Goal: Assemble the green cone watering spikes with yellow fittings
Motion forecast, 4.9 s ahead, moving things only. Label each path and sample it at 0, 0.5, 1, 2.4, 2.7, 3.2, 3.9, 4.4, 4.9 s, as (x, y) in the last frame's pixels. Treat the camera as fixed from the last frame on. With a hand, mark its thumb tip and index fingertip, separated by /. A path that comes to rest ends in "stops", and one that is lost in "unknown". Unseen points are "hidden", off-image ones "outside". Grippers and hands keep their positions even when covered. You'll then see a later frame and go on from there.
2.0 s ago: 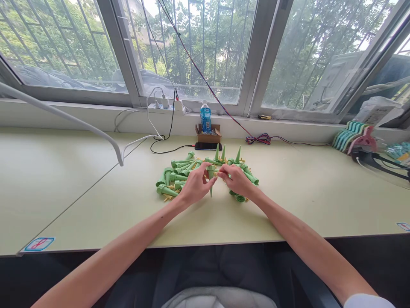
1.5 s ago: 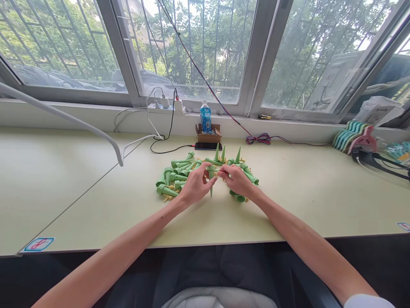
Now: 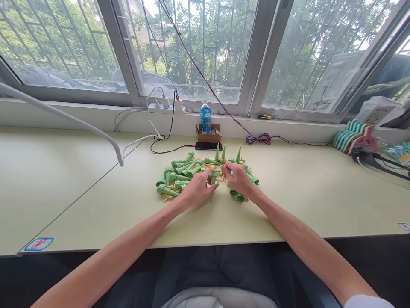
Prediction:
green cone watering spike: (213, 181) (213, 184) (212, 184) (213, 190) (217, 187) (213, 172) (212, 179) (215, 178) (219, 175)
left hand: (218, 184)/(218, 172) (217, 186)/(216, 179) (217, 184)/(214, 178) (207, 189)/(216, 190) (212, 187)/(219, 187) (213, 176)/(215, 176) (216, 180)/(219, 181) (216, 178)/(218, 178) (218, 182)/(217, 180)
right hand: (222, 167)/(228, 176) (220, 168)/(228, 179) (220, 168)/(228, 179) (221, 171)/(221, 176) (221, 171)/(221, 176) (216, 178)/(216, 173) (218, 173)/(217, 174) (219, 171)/(219, 174) (222, 168)/(222, 172)

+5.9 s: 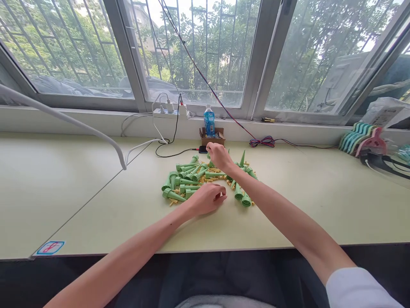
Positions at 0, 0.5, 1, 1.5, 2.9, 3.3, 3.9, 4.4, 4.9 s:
green cone watering spike: (216, 166) (216, 166) (216, 166) (216, 166) (210, 165) (220, 160) (222, 190) (216, 184) (215, 189)
left hand: (225, 196)/(224, 200) (224, 197)/(224, 201) (224, 197)/(224, 201) (224, 197)/(224, 200) (225, 197)/(223, 201) (224, 193)/(221, 200) (218, 183)/(218, 175) (219, 188)/(221, 180) (217, 191)/(220, 187)
right hand: (209, 149)/(207, 153) (210, 149)/(210, 154) (213, 149)/(213, 155) (213, 148)/(211, 148) (211, 160)/(209, 162) (222, 152)/(225, 154) (223, 176)/(223, 178) (220, 180)/(221, 185) (219, 186)/(218, 189)

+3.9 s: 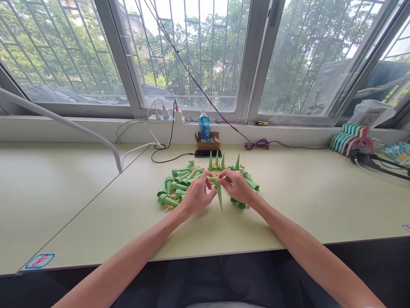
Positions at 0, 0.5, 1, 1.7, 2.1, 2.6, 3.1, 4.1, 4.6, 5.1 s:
left hand: (215, 187)/(214, 179) (216, 192)/(217, 184) (214, 195)/(217, 191) (219, 192)/(217, 190) (209, 180)/(210, 184) (212, 182)/(212, 184) (213, 182)/(212, 185) (213, 182)/(212, 185) (213, 182)/(213, 183) (214, 183)/(216, 187)
right hand: (219, 180)/(220, 182) (217, 184)/(218, 189) (216, 190)/(214, 193) (220, 182)/(221, 187) (223, 178)/(223, 183) (220, 179)/(221, 184) (221, 180)/(223, 183) (221, 180)/(224, 184) (222, 180)/(223, 183) (220, 182)/(220, 185)

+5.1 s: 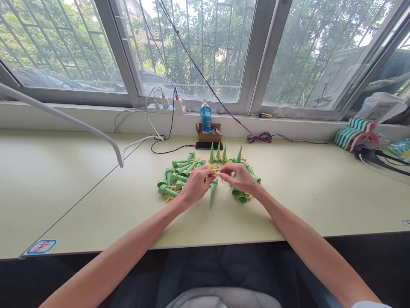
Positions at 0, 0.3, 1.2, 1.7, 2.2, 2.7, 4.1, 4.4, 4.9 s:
green cone watering spike: (213, 192) (213, 192) (213, 192) (214, 192) (214, 188) (216, 189) (215, 176) (215, 176) (216, 172)
left hand: (215, 176)/(216, 179) (216, 178)/(217, 184) (214, 176)/(215, 180) (215, 180)/(215, 181) (214, 175)/(214, 177) (216, 175)/(215, 177) (208, 160)/(207, 173) (212, 164)/(212, 185) (216, 165)/(217, 184)

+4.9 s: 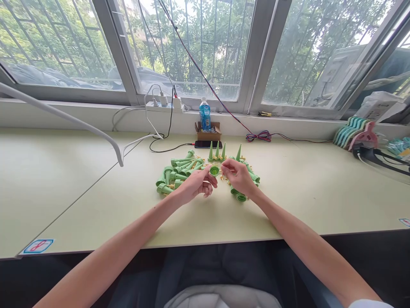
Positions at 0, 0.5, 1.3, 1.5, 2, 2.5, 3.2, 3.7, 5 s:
left hand: (215, 164)/(215, 183) (221, 174)/(213, 180) (210, 160)/(210, 183) (217, 165)/(217, 189) (221, 173)/(216, 183) (220, 176)/(216, 176) (214, 164)/(214, 181) (222, 174)/(214, 180) (218, 168)/(216, 181)

